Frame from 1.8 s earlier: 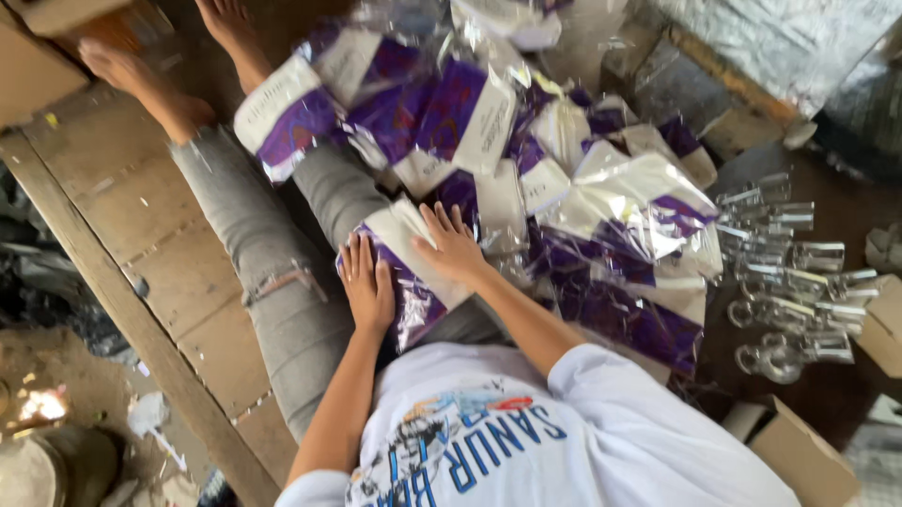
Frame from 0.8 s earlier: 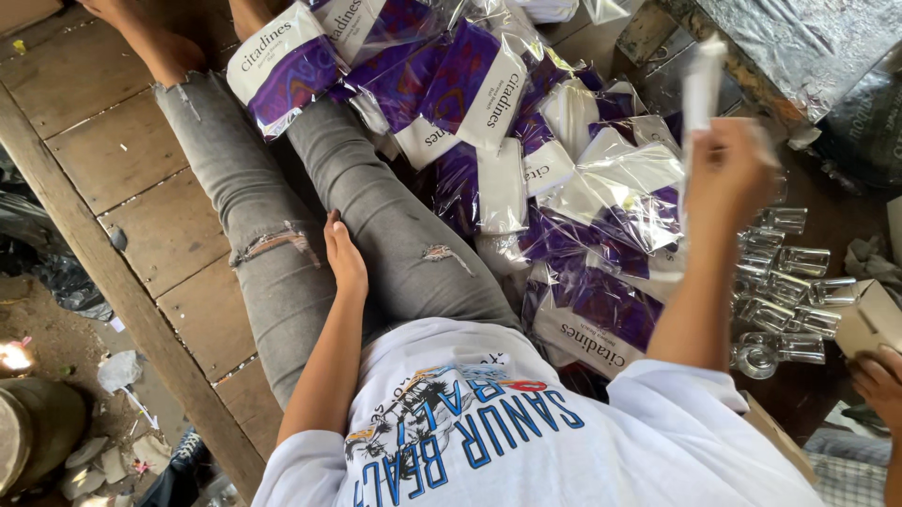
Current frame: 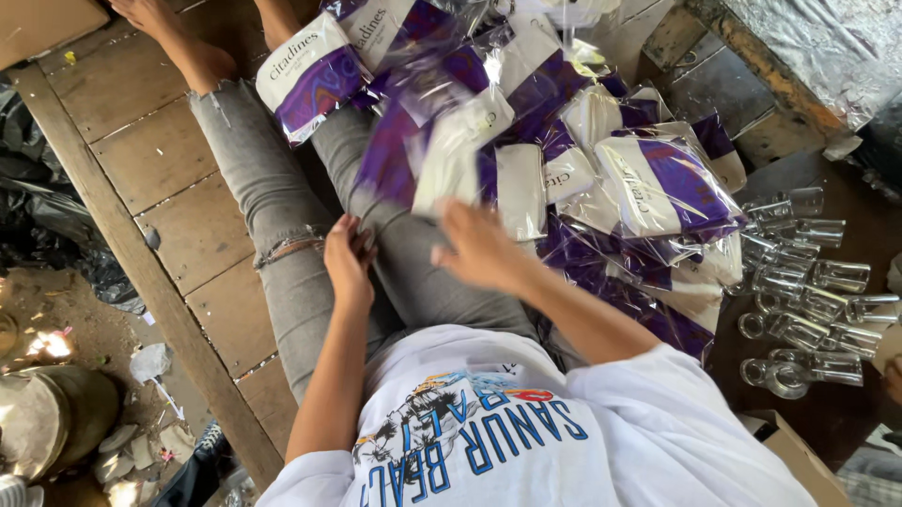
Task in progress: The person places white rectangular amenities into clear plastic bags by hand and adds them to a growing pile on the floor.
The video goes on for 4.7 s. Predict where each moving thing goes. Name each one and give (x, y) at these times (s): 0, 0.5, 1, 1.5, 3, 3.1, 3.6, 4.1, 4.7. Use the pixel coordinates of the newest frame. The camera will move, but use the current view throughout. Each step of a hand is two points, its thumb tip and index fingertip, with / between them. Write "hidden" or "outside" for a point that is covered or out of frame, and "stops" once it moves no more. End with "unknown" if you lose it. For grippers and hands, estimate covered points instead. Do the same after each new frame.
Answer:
purple and white pouch in clear bag: (430, 152) (390, 281) (416, 193) (428, 277) (349, 138) (358, 172) (365, 186) stops
left hand: (339, 224)/(347, 215) (336, 222)/(329, 207) (344, 204)/(348, 200) (322, 203)/(342, 211) (307, 223)/(309, 228) (339, 260)/(340, 260) (349, 283)/(349, 279) (372, 301)/(359, 270) (398, 301)/(377, 257)
right hand: (432, 254)/(444, 223) (419, 195)/(420, 200) (502, 168)/(513, 153) (538, 178)/(548, 181) (457, 202)/(444, 195) (459, 245)/(451, 243) (472, 224)/(470, 207) (491, 239)/(484, 226) (399, 291)/(405, 285)

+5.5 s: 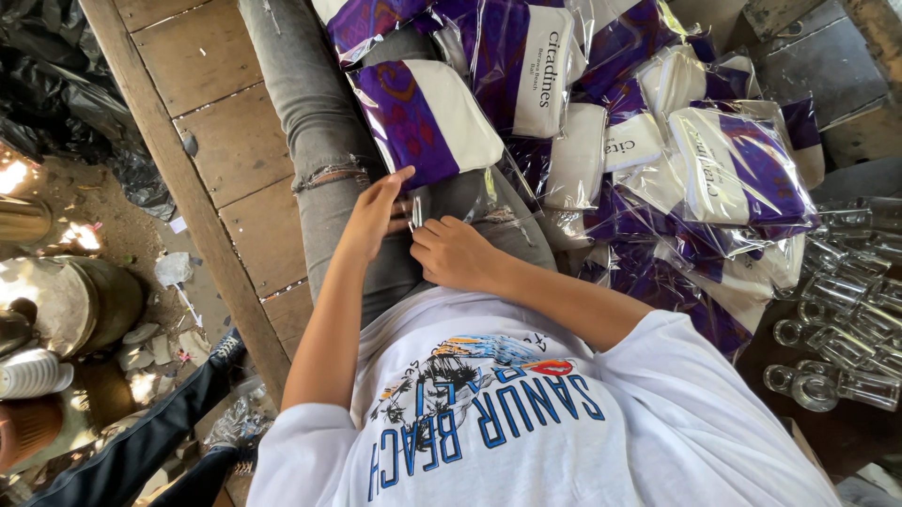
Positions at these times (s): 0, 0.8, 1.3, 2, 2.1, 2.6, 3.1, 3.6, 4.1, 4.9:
purple and white pouch in clear bag: (427, 121) (421, 120) (421, 124) (414, 125) (415, 125) (420, 144) (437, 161) (446, 180) stops
left hand: (394, 175)/(411, 168) (383, 215)/(386, 176) (392, 221)/(398, 200) (390, 221)/(397, 220) (391, 220)/(396, 219) (390, 220)/(394, 214) (406, 227)/(408, 226) (409, 229)/(412, 224) (397, 219)/(400, 225) (392, 214)/(372, 198)
right hand: (422, 258)/(426, 255) (694, 284)/(706, 291) (552, 195)/(554, 144) (496, 204)/(484, 193) (495, 210)/(482, 202) (502, 194)/(488, 186) (541, 186)/(519, 182) (528, 194)/(519, 200) (523, 195)/(516, 220) (548, 169)/(547, 174)

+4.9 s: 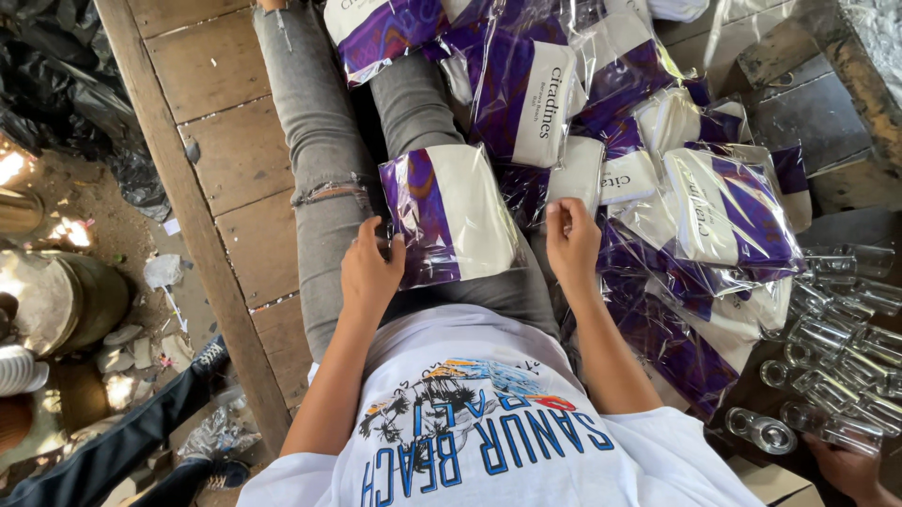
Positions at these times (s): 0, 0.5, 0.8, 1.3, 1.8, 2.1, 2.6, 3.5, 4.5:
purple and white pouch in clear bag: (450, 214) (448, 200) (448, 212) (450, 223) (661, 144) (693, 189) stops
purple and white pouch in clear bag: (524, 101) (524, 101) (524, 101) (524, 101) (524, 101) (524, 101) (524, 101) (552, 80) (485, 280)
left hand: (397, 240)/(378, 222) (457, 247)/(435, 212) (426, 229)/(390, 206) (398, 222)/(401, 216) (421, 228)/(425, 215) (469, 250)/(472, 237) (522, 277)/(527, 274) (419, 215)/(419, 210) (406, 230)/(396, 233)
right hand: (554, 205)/(552, 210) (460, 265)/(463, 221) (470, 264)/(503, 207) (477, 305)/(504, 220) (694, 187)/(684, 192) (660, 252)/(649, 260) (543, 187)/(534, 179) (574, 139)/(588, 105) (593, 225)/(571, 219)

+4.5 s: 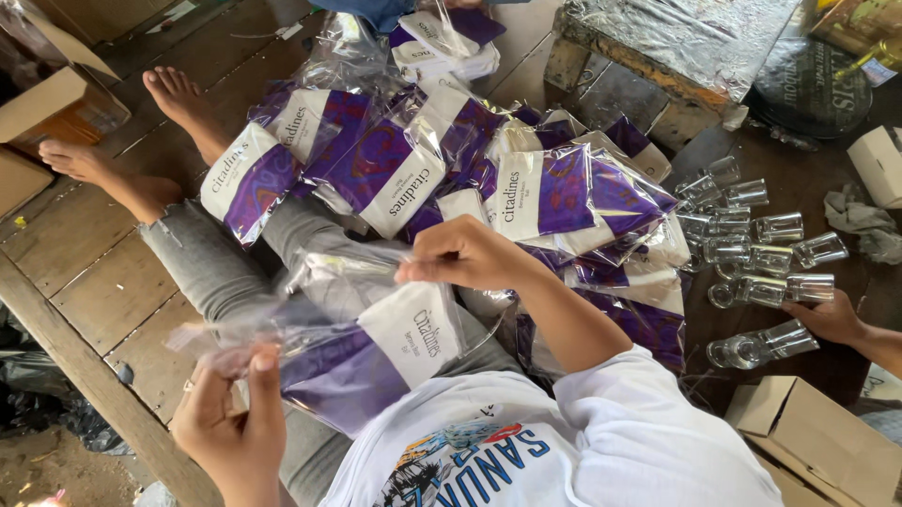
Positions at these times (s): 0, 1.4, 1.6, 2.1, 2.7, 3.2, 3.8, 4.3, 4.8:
purple and white pouch in clear bag: (369, 359) (325, 266) (324, 266) (318, 267) (321, 272) (319, 271) (323, 270) stops
left hand: (266, 357)/(264, 363) (350, 359)/(352, 364) (348, 362)/(347, 369) (344, 366)/(346, 368) (345, 367)/(345, 373) (342, 365)/(340, 364) (342, 364)/(342, 367) (343, 363)/(340, 363) (350, 364)/(344, 367)
right hand: (408, 278)/(397, 280) (420, 303)/(419, 308) (359, 337)/(350, 337) (352, 362)/(345, 360) (356, 370)/(353, 364) (355, 372)/(356, 367) (361, 369)/(361, 365) (357, 369)/(348, 363) (361, 380)/(346, 367)

